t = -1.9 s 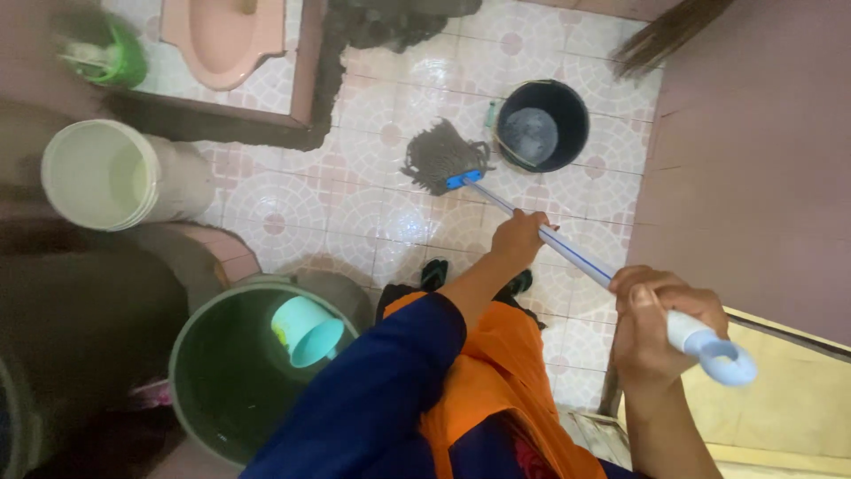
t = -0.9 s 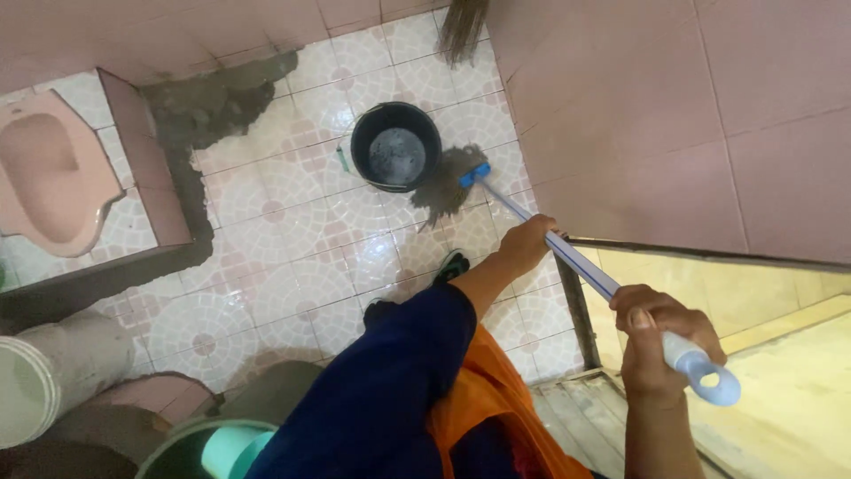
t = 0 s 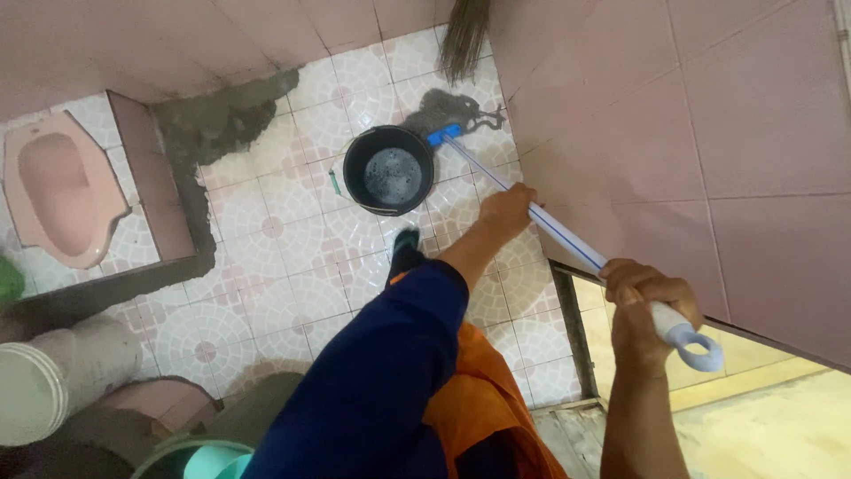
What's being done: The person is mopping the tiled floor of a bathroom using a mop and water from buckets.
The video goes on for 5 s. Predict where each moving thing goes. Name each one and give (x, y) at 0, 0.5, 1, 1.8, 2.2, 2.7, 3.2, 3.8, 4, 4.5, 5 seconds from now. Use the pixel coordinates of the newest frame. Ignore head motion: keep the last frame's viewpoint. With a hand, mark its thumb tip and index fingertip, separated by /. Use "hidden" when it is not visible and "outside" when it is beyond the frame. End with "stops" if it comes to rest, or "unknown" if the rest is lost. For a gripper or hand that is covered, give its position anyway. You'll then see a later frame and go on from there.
left hand: (545, 207)/(533, 206) (494, 150)/(495, 142) (508, 163)/(504, 156) (561, 157)/(542, 157) (574, 261)/(557, 254) (591, 334)/(578, 331) (467, 337)/(463, 331) (398, 370)/(391, 366) (439, 366)/(427, 371) (573, 355)/(555, 351) (515, 377)/(510, 368)
right hand: (628, 287)/(638, 305) (575, 166)/(584, 177) (620, 156)/(620, 175) (614, 150)/(618, 168) (652, 340)/(646, 363) (724, 453)/outside (538, 441)/(550, 463) outside/(445, 476) (501, 478)/outside outside outside

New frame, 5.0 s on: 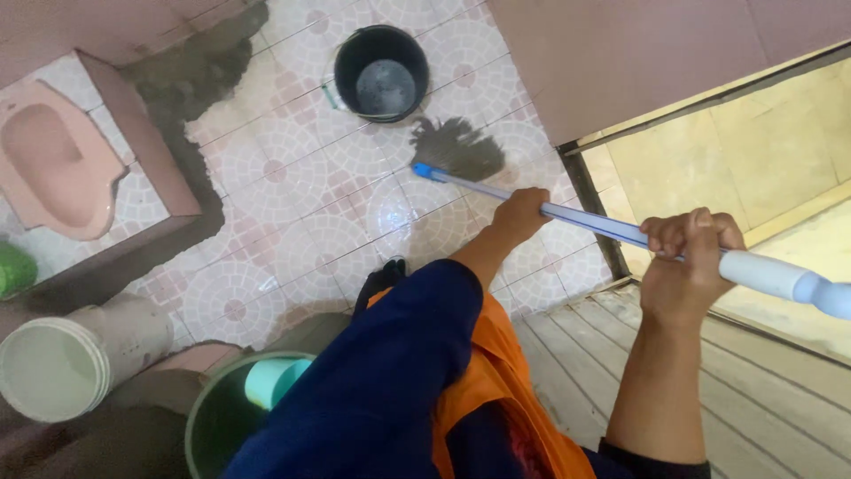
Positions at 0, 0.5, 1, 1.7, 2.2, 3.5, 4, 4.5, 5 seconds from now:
left hand: (552, 215)/(545, 209) (441, 253)/(430, 245) (486, 242)/(474, 238) (577, 146)/(575, 136) (587, 257)/(590, 249) (532, 333)/(534, 319) (602, 395)/(599, 380) (539, 372)/(540, 358) (441, 253)/(436, 242)
right hand: (700, 213)/(689, 246) (521, 231)/(522, 242) (590, 263)/(610, 276) (667, 192)/(663, 203) (701, 315)/(692, 332) outside outside outside (560, 298)/(558, 315)

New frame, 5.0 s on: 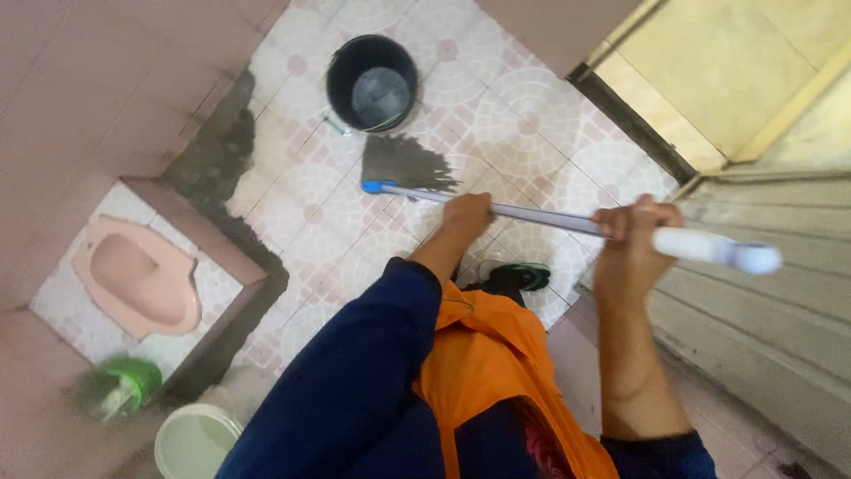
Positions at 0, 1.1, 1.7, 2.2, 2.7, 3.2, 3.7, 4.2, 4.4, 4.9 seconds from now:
left hand: (494, 216)/(485, 209) (537, 184)/(535, 177) (513, 16)/(517, 4) (522, 3)/outside outside outside outside outside/(632, 2) (614, 42)/(605, 45) (471, 132)/(466, 129)
right hand: (640, 200)/(643, 218) (595, 255)/(605, 262) outside outside outside outside outside outside outside (595, 19)/(601, 31)

